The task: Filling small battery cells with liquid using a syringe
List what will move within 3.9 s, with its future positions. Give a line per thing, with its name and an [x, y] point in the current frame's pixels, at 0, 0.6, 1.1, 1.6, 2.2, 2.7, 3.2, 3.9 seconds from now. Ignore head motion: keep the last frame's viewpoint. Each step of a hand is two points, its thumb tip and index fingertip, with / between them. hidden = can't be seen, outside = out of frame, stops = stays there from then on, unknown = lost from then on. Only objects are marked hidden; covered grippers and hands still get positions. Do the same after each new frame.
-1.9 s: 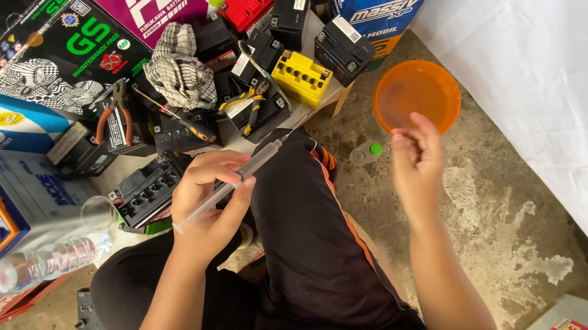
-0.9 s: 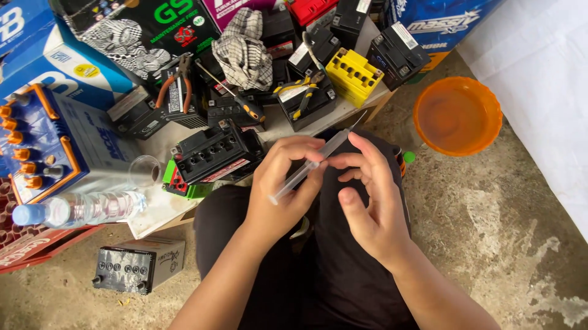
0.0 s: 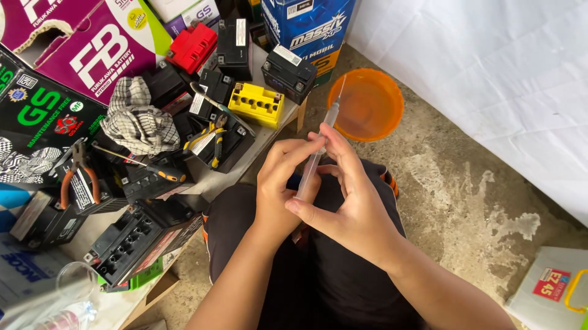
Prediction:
clear plastic syringe with needle: [319, 149] [332, 134] [362, 129] [372, 113] [374, 114] [374, 114] [372, 115] [367, 117]
left hand: [314, 177]/[319, 144] [319, 180]/[330, 135] [351, 172]/[360, 124] [335, 143]/[353, 108] [342, 131]/[352, 112] [341, 132]/[352, 114] [354, 128]/[369, 111] [348, 133]/[366, 122]
right hand: [294, 212]/[322, 129] [307, 188]/[331, 122] [339, 162]/[358, 121] [350, 129]/[369, 106] [355, 125]/[367, 110] [356, 123]/[368, 109] [351, 124]/[366, 109] [350, 126]/[362, 110]

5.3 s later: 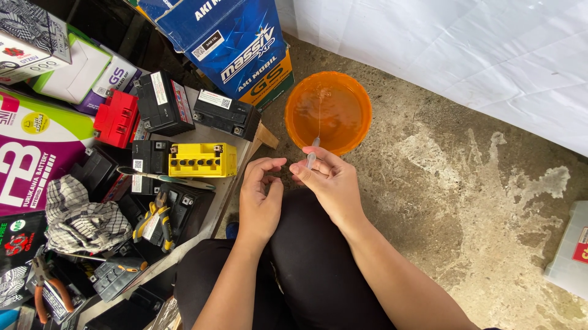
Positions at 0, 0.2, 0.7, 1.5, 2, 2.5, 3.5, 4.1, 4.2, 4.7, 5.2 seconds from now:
clear plastic syringe with needle: [312, 154] [312, 154] [309, 156] [312, 157] [312, 156] [313, 156] [316, 155] [295, 161] [276, 169] [194, 255] outside
left hand: [277, 182]/[286, 161] [277, 183]/[286, 161] [276, 182]/[285, 160] [275, 182]/[285, 161] [275, 182]/[284, 161] [275, 182]/[285, 161] [270, 184]/[280, 165] [265, 215]/[274, 196] [254, 235]/[264, 216] outside outside
right hand: [293, 169]/[303, 150] [293, 168]/[302, 151] [294, 168]/[300, 155] [298, 166]/[303, 155] [300, 166]/[304, 157] [301, 163]/[305, 157] [304, 159]/[309, 156] [284, 179]/[288, 164] [278, 189]/[275, 169] [215, 264]/[204, 242] outside

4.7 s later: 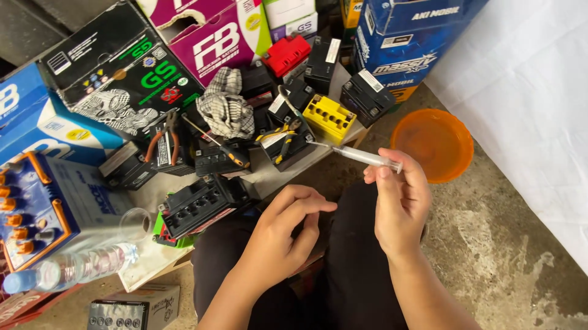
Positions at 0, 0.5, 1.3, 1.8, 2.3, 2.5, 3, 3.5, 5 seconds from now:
clear plastic syringe with needle: [367, 158] [206, 154] [178, 180] [180, 184] [180, 177] [181, 177] [183, 180] [181, 179] [185, 174]
left hand: [313, 225]/[332, 207] [130, 222]/[126, 215] [139, 176]/[137, 161] [153, 175]/[146, 160] [167, 182]/[168, 150] [183, 184]/[171, 141] [175, 178]/[168, 134] [168, 171]/[169, 125] [179, 166]/[192, 144]
right hand: [381, 172]/[381, 154] [213, 146]/[202, 134] [180, 175]/[169, 167] [180, 187]/[167, 177] [170, 178]/[157, 170] [169, 176]/[157, 162] [178, 174]/[171, 166] [172, 174]/[159, 162] [167, 161]/[162, 159]

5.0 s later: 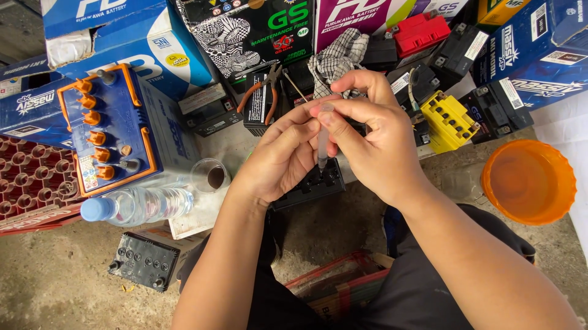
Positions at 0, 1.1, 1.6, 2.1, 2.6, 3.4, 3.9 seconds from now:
left hand: [315, 125]/[336, 105] [314, 126]/[339, 115] [312, 126]/[329, 122] [310, 124]/[330, 122] [310, 123]/[332, 120] [309, 121]/[330, 117] [308, 121]/[327, 120]
right hand: [322, 116]/[313, 112] [321, 102]/[314, 98] [319, 106]/[308, 102] [317, 104]/[308, 103] [316, 100]/[306, 102] [314, 95]/[304, 93] [314, 101]/[300, 95]

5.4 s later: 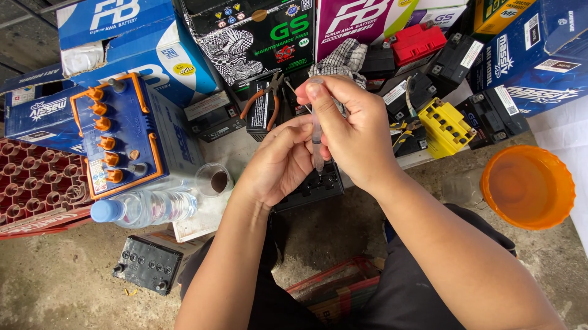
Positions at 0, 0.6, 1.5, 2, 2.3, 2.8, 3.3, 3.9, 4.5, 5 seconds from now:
clear plastic syringe with needle: [317, 136] [316, 133] [316, 133] [318, 134] [318, 134] [318, 135] [318, 136] [312, 135] [296, 157] [414, 218]
left hand: [307, 130]/[329, 120] [307, 130]/[332, 122] [307, 129]/[332, 122] [309, 137]/[330, 128] [308, 135]/[329, 126] [310, 136]/[329, 133] [311, 139]/[329, 133] [302, 140]/[323, 132] [291, 168]/[298, 149] [405, 218]/[425, 190]
right hand: [313, 93]/[300, 94] [313, 86]/[301, 92] [313, 85]/[299, 89] [318, 94]/[305, 99] [318, 91]/[302, 94] [315, 99]/[302, 97] [316, 99]/[303, 99] [331, 131]/[322, 91] [350, 213]/[367, 134] [398, 286]/[451, 187]

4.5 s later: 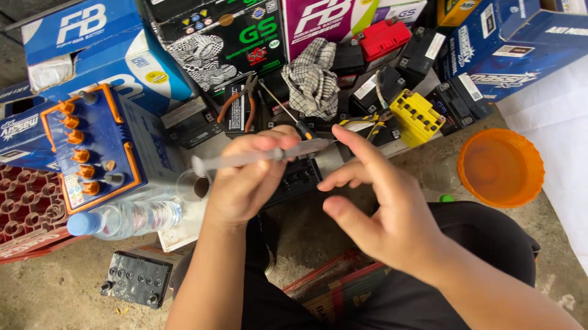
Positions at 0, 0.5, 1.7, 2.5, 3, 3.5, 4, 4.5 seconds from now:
clear plastic syringe with needle: [271, 155] [392, 208] [499, 177] [507, 180] [512, 182] [507, 177] [514, 178] [518, 179]
left hand: [267, 166]/[271, 147] [383, 209]/[400, 181] [378, 206]/[402, 187] [421, 217]/[433, 197] [451, 205]/[447, 187] [450, 202]/[445, 187] [443, 201]/[442, 187] [438, 200]/[438, 186]
right hand: [326, 206]/[338, 129] [376, 273]/[423, 175] [462, 170]/[492, 163] [491, 170]/[500, 167] [507, 160]/[502, 165] [510, 162]/[498, 164] [521, 164]/[505, 162] [523, 162]/[510, 162]

